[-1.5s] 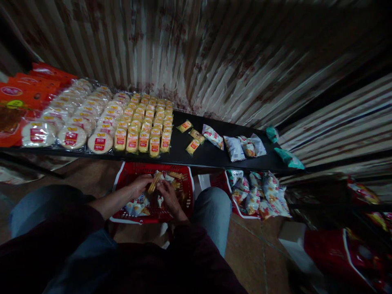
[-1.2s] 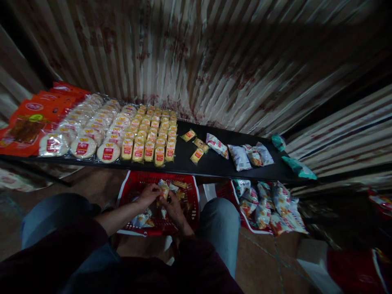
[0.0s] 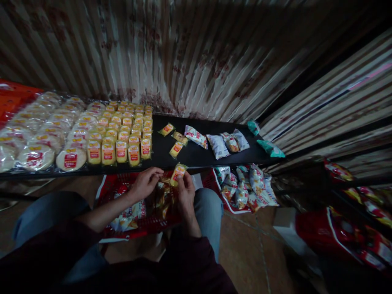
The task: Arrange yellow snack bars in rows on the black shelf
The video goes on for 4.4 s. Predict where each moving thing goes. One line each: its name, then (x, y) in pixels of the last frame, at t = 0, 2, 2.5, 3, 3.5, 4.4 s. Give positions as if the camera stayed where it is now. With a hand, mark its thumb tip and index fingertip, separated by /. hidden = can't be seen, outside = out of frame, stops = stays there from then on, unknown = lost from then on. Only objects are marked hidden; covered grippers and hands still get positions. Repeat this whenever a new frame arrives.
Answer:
yellow snack bar with red label: (178, 174) hidden (158, 108) (156, 110) stops

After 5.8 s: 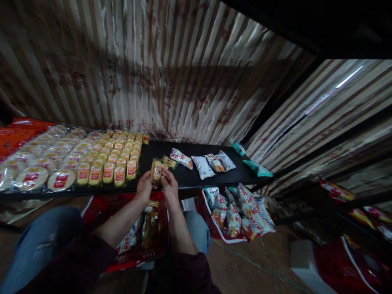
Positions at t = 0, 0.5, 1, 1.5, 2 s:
right hand: (161, 177)/(161, 169) (162, 175)/(159, 171) (159, 174)/(159, 170) (158, 173)/(155, 173) (156, 174)/(158, 170)

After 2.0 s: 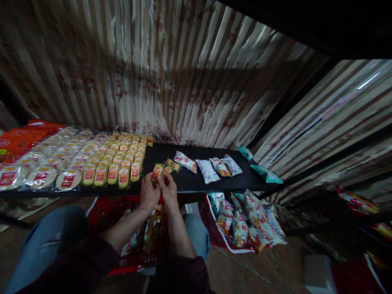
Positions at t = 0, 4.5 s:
yellow snack bar with red label: (157, 172) (151, 146)
left hand: (157, 182)/(154, 174) (158, 150)/(159, 150)
right hand: (160, 177)/(161, 172) (157, 152)/(154, 148)

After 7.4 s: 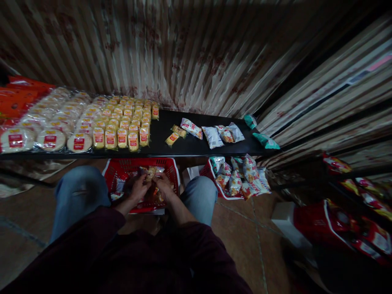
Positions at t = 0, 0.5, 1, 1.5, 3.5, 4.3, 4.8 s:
yellow snack bar with red label: (150, 174) (144, 182) (145, 184) (144, 190) (142, 184) (150, 180) (154, 177)
left hand: (151, 183)/(150, 175) (143, 190)/(145, 187) (141, 191)/(143, 187) (138, 185)/(140, 189) (141, 192)/(141, 184) (145, 189)/(147, 182) (148, 185)/(148, 182)

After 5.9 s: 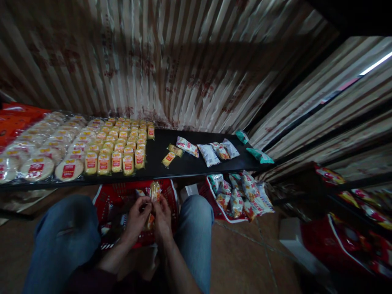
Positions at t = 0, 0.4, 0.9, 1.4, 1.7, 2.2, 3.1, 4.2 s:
yellow snack bar with red label: (155, 193) (160, 188) (159, 187) (159, 188) (158, 185) (158, 177) (161, 143) (153, 132)
left hand: (154, 204)/(152, 202) (156, 195)/(154, 193) (157, 194)/(154, 193) (156, 195)/(155, 193) (155, 191)/(154, 190) (155, 183)/(155, 182) (159, 155)/(158, 147) (158, 140)/(159, 138)
right hand: (156, 199)/(156, 193) (161, 195)/(163, 188) (160, 196)/(163, 188) (160, 195)/(162, 188) (160, 193)/(162, 185) (161, 186)/(161, 179) (162, 150)/(163, 145) (157, 141)/(156, 137)

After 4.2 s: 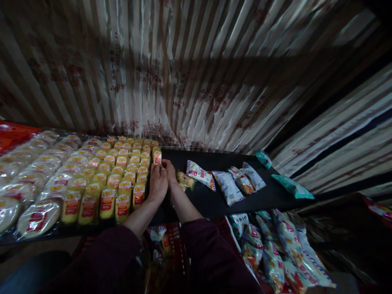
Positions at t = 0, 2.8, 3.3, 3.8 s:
left hand: (162, 169)/(163, 164) (162, 160)/(159, 157) (163, 164)/(162, 159) (161, 165)/(162, 160)
right hand: (161, 166)/(160, 162) (160, 158)/(158, 155) (164, 159)/(160, 160) (163, 161)/(159, 162)

